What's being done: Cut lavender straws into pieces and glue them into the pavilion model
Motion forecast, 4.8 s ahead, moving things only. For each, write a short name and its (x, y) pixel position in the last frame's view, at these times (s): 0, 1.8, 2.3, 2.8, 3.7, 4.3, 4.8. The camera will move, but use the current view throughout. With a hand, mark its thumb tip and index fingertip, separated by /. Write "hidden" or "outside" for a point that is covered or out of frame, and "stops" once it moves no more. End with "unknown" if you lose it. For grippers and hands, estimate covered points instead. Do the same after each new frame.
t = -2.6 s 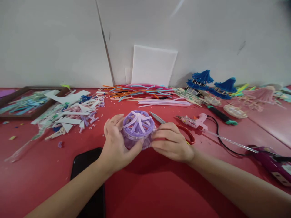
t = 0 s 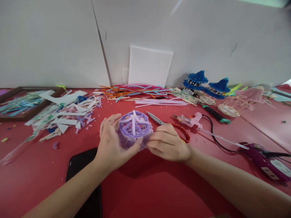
right hand: (148, 146)/(147, 146) (146, 150)/(140, 151) (143, 148)/(140, 149) (145, 148)/(141, 151) (148, 150)/(148, 147) (146, 147)/(143, 150) (144, 150)/(144, 150)

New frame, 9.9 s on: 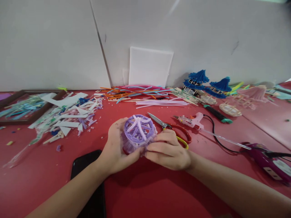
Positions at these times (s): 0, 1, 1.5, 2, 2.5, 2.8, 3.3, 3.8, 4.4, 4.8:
left hand: (139, 147)/(126, 120) (137, 145)/(127, 119) (137, 144)/(128, 120) (136, 142)/(126, 119) (133, 141)/(126, 119) (132, 142)/(124, 119) (130, 130)/(124, 118) stops
right hand: (150, 154)/(147, 156) (148, 148)/(147, 151) (150, 148)/(148, 150) (150, 147)/(147, 147) (148, 161)/(147, 141) (157, 140)/(154, 133) (157, 137)/(154, 137) (152, 130)/(155, 140) (149, 135)/(153, 142) (150, 133)/(153, 141)

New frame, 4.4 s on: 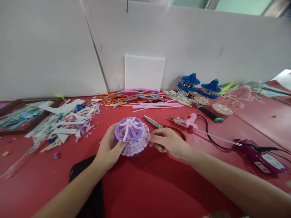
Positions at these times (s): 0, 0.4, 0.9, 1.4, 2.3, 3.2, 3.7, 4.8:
lavender pavilion model: (132, 136) (132, 137) (132, 137) (130, 138) (127, 134) (130, 139) (129, 140) (132, 143)
left hand: (127, 135)/(124, 124) (128, 136)/(125, 124) (128, 135)/(125, 125) (125, 128)/(128, 128) (126, 137)/(136, 136) (129, 140)/(140, 141) (130, 143)/(140, 140) (132, 147)/(141, 138)
right hand: (145, 138)/(150, 144) (147, 136)/(149, 143) (145, 136)/(149, 143) (144, 148)/(143, 148) (138, 132)/(132, 120) (140, 137)/(140, 134) (138, 143)/(134, 133) (136, 146)/(131, 139)

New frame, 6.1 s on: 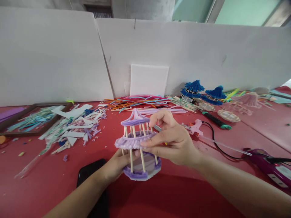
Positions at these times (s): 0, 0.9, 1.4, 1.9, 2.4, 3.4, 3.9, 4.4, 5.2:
left hand: (142, 152)/(147, 146) (143, 155)/(147, 139) (146, 155)/(149, 139) (142, 154)/(149, 140) (134, 150)/(148, 145) (135, 149)/(144, 142) (139, 149)/(148, 146) (140, 150)/(150, 145) (147, 154)/(155, 147)
right hand: (145, 146)/(141, 148) (144, 153)/(140, 152) (147, 150)/(141, 151) (145, 149)/(138, 147) (147, 145)/(141, 145) (149, 142)/(141, 144) (140, 150)/(137, 144) (144, 148)/(138, 148) (140, 154)/(135, 150)

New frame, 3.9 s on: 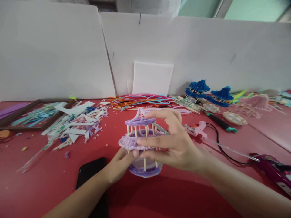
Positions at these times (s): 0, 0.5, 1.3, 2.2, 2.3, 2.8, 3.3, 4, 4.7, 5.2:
lavender pavilion model: (142, 144) (144, 147) (145, 148) (147, 147) (146, 148) (144, 149) (144, 149) (143, 149) (135, 141) (139, 133)
left hand: (140, 149)/(150, 146) (142, 150)/(152, 145) (149, 156)/(157, 148) (150, 156)/(157, 141) (147, 155)/(154, 141) (137, 152)/(148, 141) (136, 151)/(147, 146) (137, 153)/(151, 147) (131, 153)/(141, 145) (127, 137)/(136, 137)
right hand: (142, 151)/(139, 144) (147, 149)/(140, 149) (142, 155)/(137, 151) (145, 155)/(135, 154) (145, 156)/(135, 152) (147, 151)/(138, 149) (146, 156)/(139, 145) (153, 146)/(146, 149) (150, 139)/(145, 133) (150, 134)/(146, 135)

